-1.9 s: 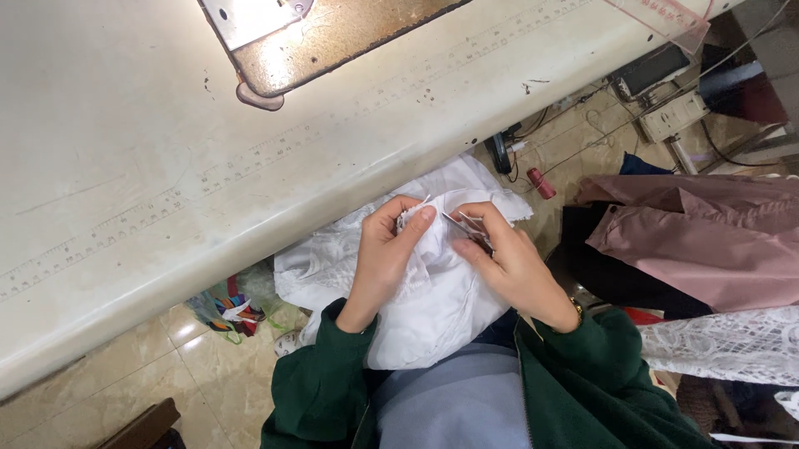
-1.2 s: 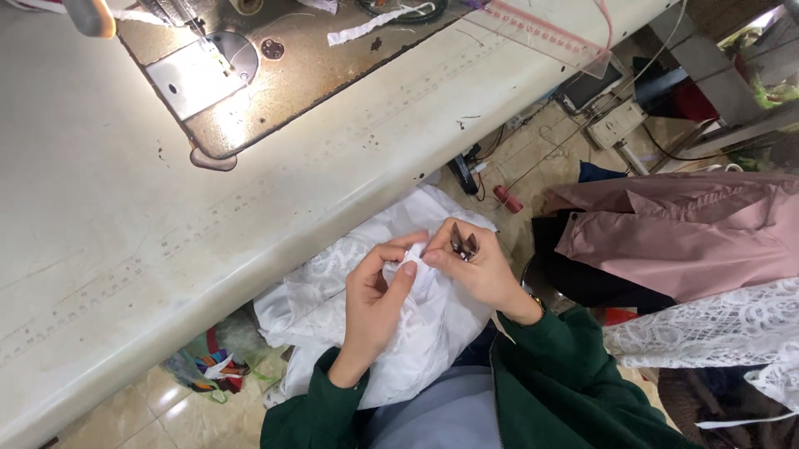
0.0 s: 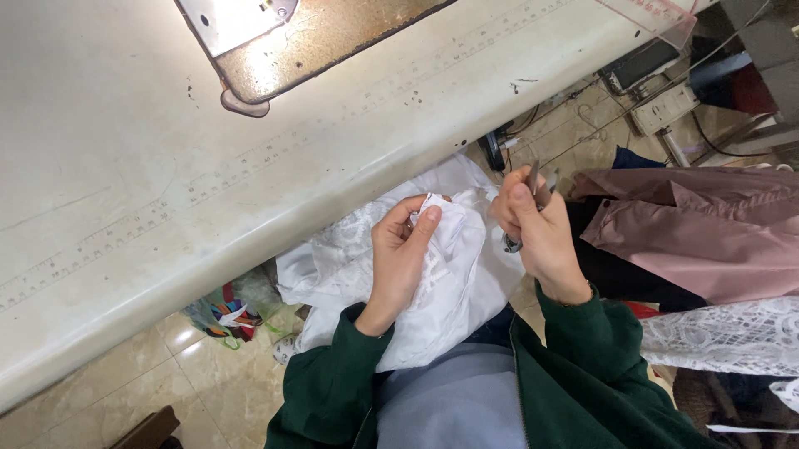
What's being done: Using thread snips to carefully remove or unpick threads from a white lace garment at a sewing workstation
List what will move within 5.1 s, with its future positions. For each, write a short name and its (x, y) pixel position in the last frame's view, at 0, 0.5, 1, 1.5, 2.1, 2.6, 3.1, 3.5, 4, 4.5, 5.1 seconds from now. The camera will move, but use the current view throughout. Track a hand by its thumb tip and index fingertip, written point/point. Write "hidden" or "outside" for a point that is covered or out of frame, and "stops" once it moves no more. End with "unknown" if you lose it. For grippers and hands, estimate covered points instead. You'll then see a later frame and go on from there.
metal thread snips: (531, 200) (486, 223) (479, 215) (486, 245) (464, 224) (465, 223) (466, 222) (483, 225) (464, 224) (466, 225) (472, 226)
left hand: (438, 207)/(443, 198) (431, 206)/(437, 197) (440, 214)/(445, 205) (437, 209)/(441, 201) (434, 212)/(437, 202) (435, 215)/(438, 211) (439, 217)/(441, 216) (448, 220)/(448, 220) (440, 215)/(441, 208) stops
right hand: (519, 179)/(508, 199) (477, 229)/(475, 231) (471, 216)/(471, 225) (478, 225)/(457, 197) (457, 233)/(443, 204) (459, 228)/(442, 204) (465, 226)/(447, 203) (477, 212)/(457, 201) (459, 231)/(444, 200) stops

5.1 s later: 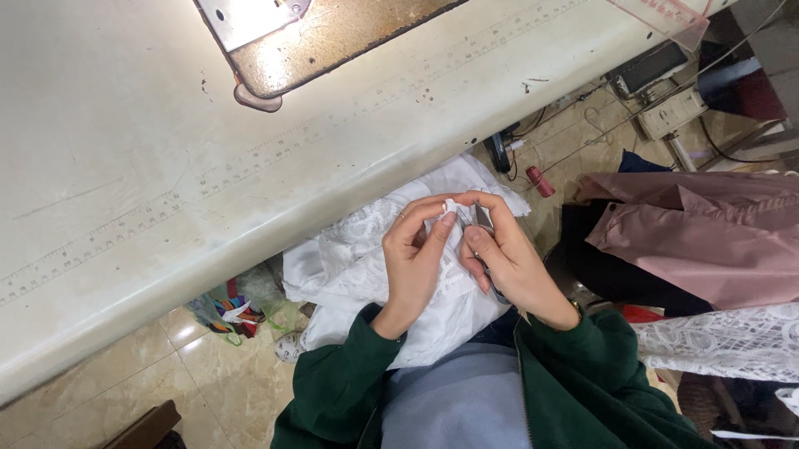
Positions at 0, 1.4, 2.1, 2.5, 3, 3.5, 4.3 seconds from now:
white lace garment: (437, 277) (421, 280) (385, 276) (393, 271) (382, 268) (421, 275) (420, 277)
metal thread snips: (483, 224) (502, 209) (500, 210) (487, 210) (514, 215) (513, 213) (500, 228)
left hand: (451, 214)/(454, 211) (433, 228)/(444, 223) (239, 291)/(260, 290) (345, 286)/(329, 270) (462, 229)/(466, 225) (450, 214)/(455, 217) (447, 215)/(450, 215)
right hand: (473, 228)/(456, 200) (466, 205)/(459, 208) (464, 219)/(460, 186) (464, 213)/(457, 203) (479, 210)/(479, 217) (483, 203)/(479, 193) (461, 226)/(464, 215)

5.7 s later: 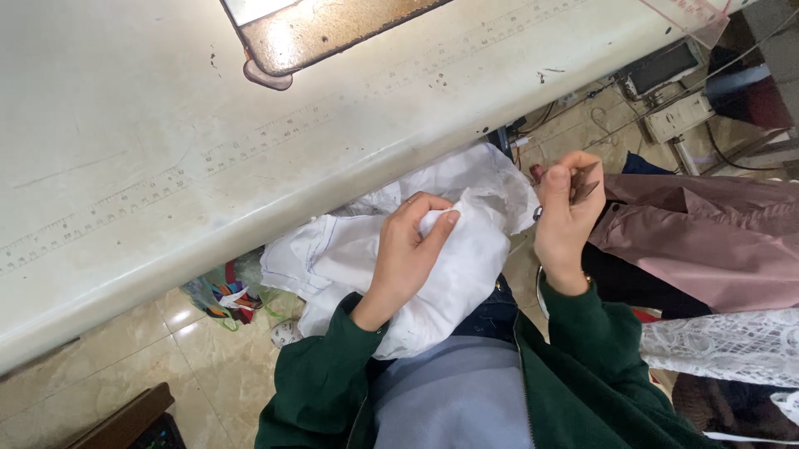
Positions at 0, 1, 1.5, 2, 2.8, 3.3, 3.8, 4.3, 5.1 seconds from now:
white lace garment: (424, 267) (426, 268) (427, 267) (422, 262) (419, 255) (424, 257) (426, 251) (428, 249) (427, 256)
metal thread snips: (574, 193) (528, 205) (525, 222) (539, 205) (565, 177) (569, 184) (577, 167) (577, 166) (586, 163)
left hand: (455, 213)/(453, 213) (459, 219)/(461, 215) (455, 222)/(455, 220) (438, 218)/(427, 231) (378, 217)/(368, 212) (367, 231)/(364, 231) (353, 228)/(349, 242) (353, 225)/(350, 231) (358, 233)/(350, 231)
right hand: (558, 164)/(554, 171) (504, 195)/(491, 168) (477, 220)/(481, 215) (506, 200)/(508, 195) (522, 183)/(526, 175) (532, 193)/(541, 185) (540, 169)/(551, 170) (543, 167)/(544, 170) (554, 157)/(556, 150)

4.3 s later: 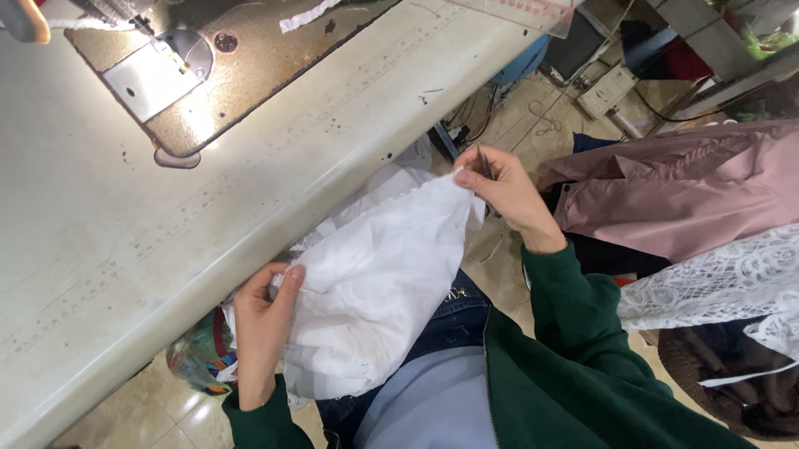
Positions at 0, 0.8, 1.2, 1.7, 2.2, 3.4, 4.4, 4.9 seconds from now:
white lace garment: (372, 274) (374, 281) (377, 275) (369, 280) (381, 293) (340, 315) (378, 297) (361, 296)
metal thread snips: (483, 166) (493, 160) (519, 145) (519, 184) (518, 231) hidden (485, 201) (478, 224)
left hand: (298, 270)/(299, 276) (305, 276)/(300, 276) (303, 293)/(281, 275) (379, 298)/(373, 292) (344, 319)/(319, 275) (451, 368)/(453, 362) (327, 306)/(321, 294) (299, 336)/(283, 347)
right hand: (454, 174)/(457, 176) (463, 163)/(464, 156) (497, 144)/(502, 130) (409, 284)/(390, 243) (494, 256)/(494, 248) (426, 223)/(408, 212) (476, 215)/(460, 199) (464, 243)/(449, 227)

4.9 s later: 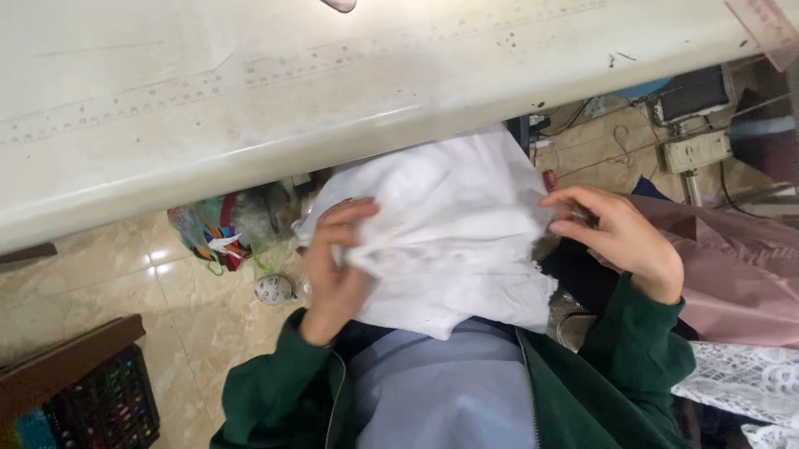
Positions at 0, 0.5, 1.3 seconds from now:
white lace garment: (437, 231) (404, 235) (413, 213)
metal thread snips: (577, 216) (563, 213) (558, 240)
left hand: (373, 241)/(358, 244) (251, 247)/(220, 230) (416, 288)/(427, 254)
right hand: (552, 228)/(542, 206) (536, 232)/(530, 197) (532, 260)/(528, 226)

